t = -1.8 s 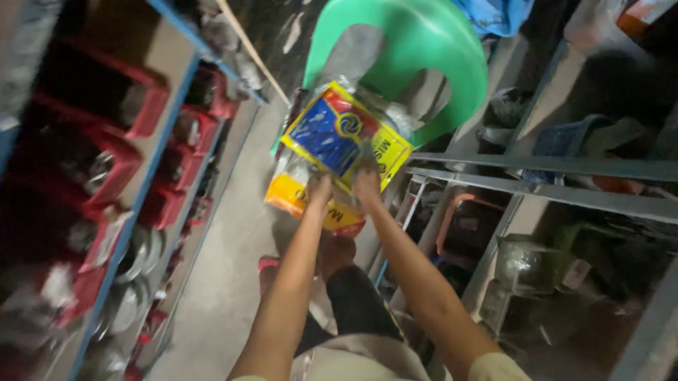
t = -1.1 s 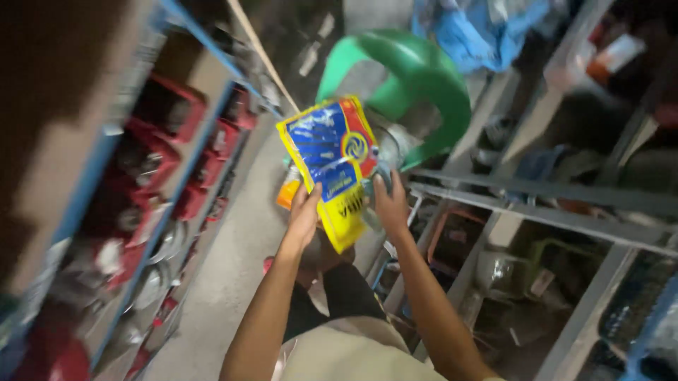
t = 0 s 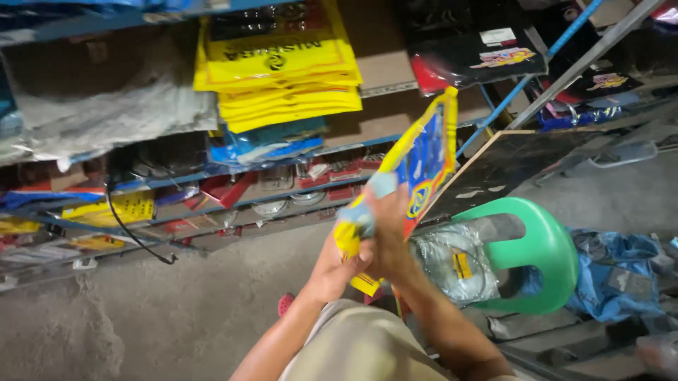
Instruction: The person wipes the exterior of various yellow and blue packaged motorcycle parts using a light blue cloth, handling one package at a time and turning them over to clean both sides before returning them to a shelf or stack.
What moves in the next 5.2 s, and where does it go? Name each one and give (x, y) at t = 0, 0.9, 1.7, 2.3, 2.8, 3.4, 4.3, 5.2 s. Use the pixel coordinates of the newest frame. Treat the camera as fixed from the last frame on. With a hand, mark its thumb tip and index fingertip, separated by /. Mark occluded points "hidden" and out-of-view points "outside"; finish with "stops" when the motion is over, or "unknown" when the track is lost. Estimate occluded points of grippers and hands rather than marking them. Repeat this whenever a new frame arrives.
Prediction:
yellow and blue Mishiba parts package: (408, 185) (301, 228) (325, 200) (276, 208) (244, 245) (260, 243) (241, 265) (256, 250)
light blue cloth: (369, 201) (313, 210) (324, 223) (245, 229) (255, 186) (250, 194) (190, 263) (239, 265)
left hand: (368, 252)/(366, 215) (212, 281)/(271, 228) (289, 275)/(289, 199) (214, 265)/(237, 227) (193, 288)/(237, 227) (251, 319)/(235, 227) (218, 333)/(209, 263) (215, 289)/(245, 251)
right hand: (357, 238)/(376, 195) (289, 238)/(320, 192) (346, 244)/(332, 224) (238, 263)/(252, 205) (241, 227)/(267, 174) (255, 227)/(242, 186) (192, 301)/(177, 259) (243, 307)/(245, 257)

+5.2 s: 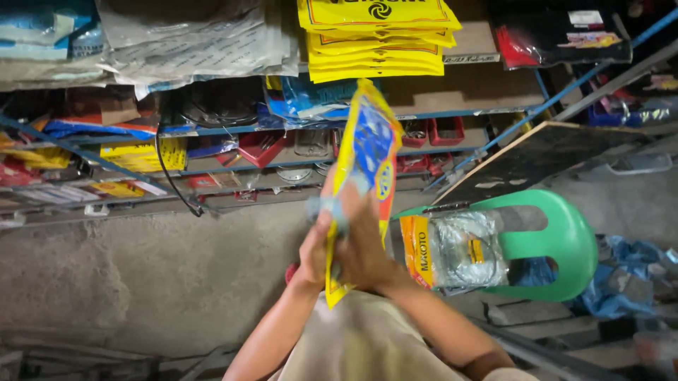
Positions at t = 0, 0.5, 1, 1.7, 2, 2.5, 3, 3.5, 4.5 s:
yellow and blue Mishiba parts package: (360, 185) (388, 194) (362, 160) (385, 186) (386, 183) (383, 179) (371, 206) (320, 187) (367, 171)
light blue cloth: (339, 199) (385, 178) (361, 181) (386, 148) (360, 189) (354, 207) (356, 151) (306, 185) (368, 185)
left hand: (325, 215)/(341, 188) (370, 224)/(374, 181) (344, 211)/(347, 181) (350, 197)/(362, 163) (343, 160)/(373, 148) (343, 187)/(362, 176) (329, 218)/(341, 181) (274, 201)/(298, 161) (336, 203)/(338, 166)
right hand: (341, 238)/(345, 193) (384, 209)/(383, 180) (361, 219)/(356, 183) (372, 184)/(382, 150) (366, 233)/(346, 193) (382, 228)/(351, 198) (361, 184)/(356, 146) (311, 220)/(306, 189) (363, 230)/(361, 188)

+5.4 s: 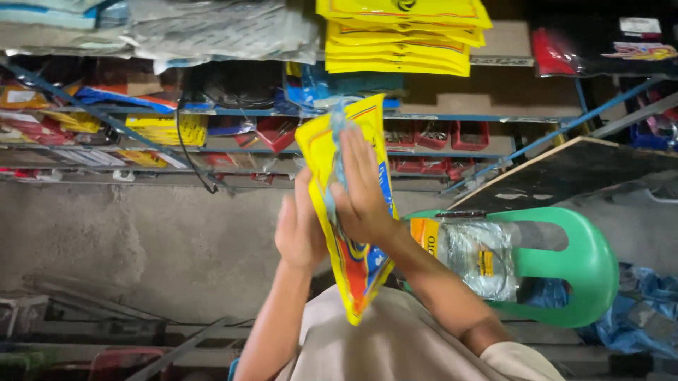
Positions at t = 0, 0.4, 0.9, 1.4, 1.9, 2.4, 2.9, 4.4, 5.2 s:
yellow and blue Mishiba parts package: (347, 201) (313, 196) (284, 191) (269, 221) (303, 228) (298, 229) (300, 225) (300, 190) (300, 196)
light blue cloth: (338, 148) (301, 148) (260, 144) (244, 172) (270, 177) (256, 184) (255, 183) (305, 142) (293, 180)
left hand: (284, 197)/(312, 167) (276, 207)/(287, 161) (249, 202)/(250, 159) (265, 252)/(235, 211) (307, 244)/(266, 220) (304, 250)/(259, 222) (281, 243)/(250, 220) (226, 169)/(274, 141) (298, 240)/(278, 196)
right hand: (334, 189)/(339, 141) (287, 181)/(304, 139) (263, 203)/(266, 153) (257, 228)/(246, 178) (278, 200)/(272, 167) (283, 219)/(264, 187) (280, 211)/(260, 178) (291, 185)/(306, 147) (303, 212)/(283, 179)

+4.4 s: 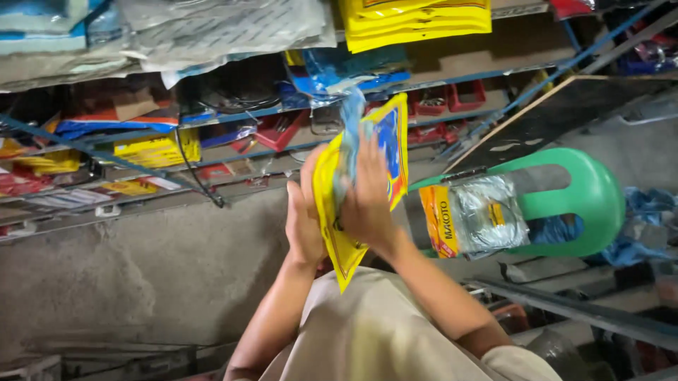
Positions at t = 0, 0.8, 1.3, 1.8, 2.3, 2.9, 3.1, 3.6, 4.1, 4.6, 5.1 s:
yellow and blue Mishiba parts package: (360, 185) (367, 190) (382, 201) (358, 187) (312, 157) (394, 156) (401, 151) (381, 174) (385, 205) (341, 187) (338, 144)
light blue cloth: (350, 138) (349, 177) (329, 195) (336, 185) (314, 163) (378, 153) (384, 164) (370, 181) (322, 164) (309, 141) (322, 152)
left hand: (285, 181)/(319, 144) (380, 232)/(340, 196) (396, 234)/(341, 219) (375, 238)/(328, 210) (288, 226)/(282, 173) (349, 211)/(356, 155) (371, 207)/(372, 151) (395, 224)/(349, 180) (414, 252)/(344, 222) (339, 242)/(300, 184) (302, 183)/(319, 152)
right hand: (346, 183)/(350, 142) (366, 206)/(339, 179) (366, 229)/(337, 203) (366, 217)/(343, 198) (318, 197)/(308, 153) (368, 200)/(380, 148) (371, 213)/(381, 164) (388, 218)/(363, 174) (357, 206)/(329, 175) (327, 197)/(302, 140) (320, 199)/(319, 133)

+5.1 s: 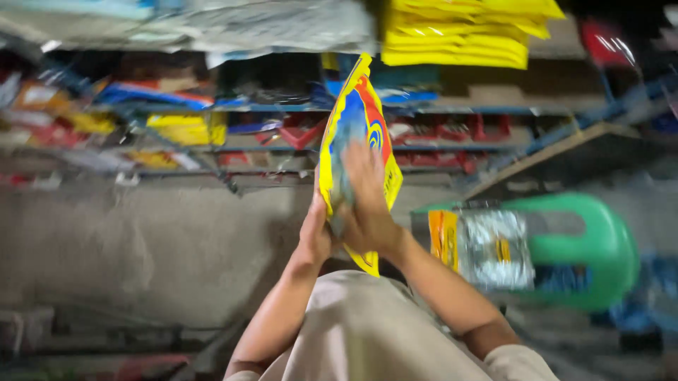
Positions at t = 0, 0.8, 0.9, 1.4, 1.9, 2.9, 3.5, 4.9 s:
yellow and blue Mishiba parts package: (360, 164) (467, 154) (473, 145) (474, 145) (478, 153) (455, 181) (499, 177) (487, 157)
light blue cloth: (344, 169) (444, 159) (456, 167) (481, 162) (446, 171) (431, 174) (475, 123) (465, 174)
left hand: (321, 195)/(342, 168) (443, 173)/(448, 156) (444, 173)/(448, 157) (455, 190)/(450, 159) (430, 174)/(442, 127) (417, 164)/(416, 138) (469, 177)/(471, 131) (470, 196)/(475, 142)
right hand: (335, 213)/(345, 151) (436, 214)/(437, 174) (457, 226)/(437, 197) (484, 222)/(475, 179) (436, 212)/(442, 166) (432, 215)/(422, 167) (455, 168)/(469, 133) (447, 203)/(431, 211)

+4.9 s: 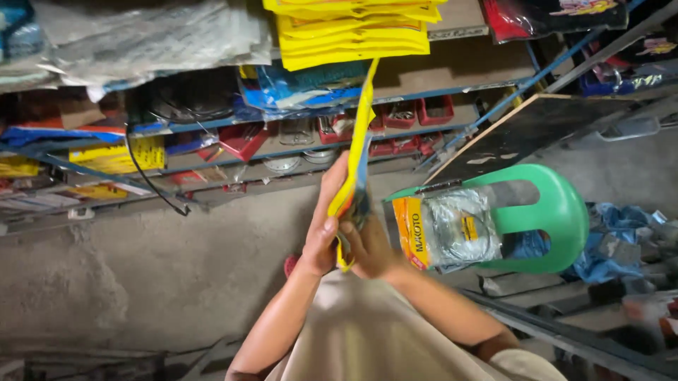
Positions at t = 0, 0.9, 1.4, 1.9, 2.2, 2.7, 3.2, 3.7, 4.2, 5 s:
yellow and blue Mishiba parts package: (353, 175) (351, 171) (277, 204) (299, 190) (349, 176) (359, 187) (275, 197) (297, 193) (367, 183) (303, 195)
light blue cloth: (360, 185) (344, 159) (265, 161) (297, 173) (332, 187) (321, 200) (224, 238) (288, 217) (337, 210) (302, 181)
left hand: (331, 221)/(346, 157) (293, 202)/(309, 168) (208, 209)/(244, 174) (240, 220)/(257, 171) (298, 215)/(300, 168) (311, 217)/(298, 172) (212, 225)/(247, 204) (235, 239)/(267, 183) (311, 211)/(319, 177) (231, 234)/(261, 182)
right hand: (341, 218)/(332, 226) (339, 204)/(337, 151) (251, 208)/(260, 156) (283, 207)/(305, 153) (327, 207)/(328, 163) (331, 247)/(317, 198) (234, 282)/(222, 231) (281, 251)/(289, 203) (337, 243)/(329, 195) (288, 212)/(297, 170)

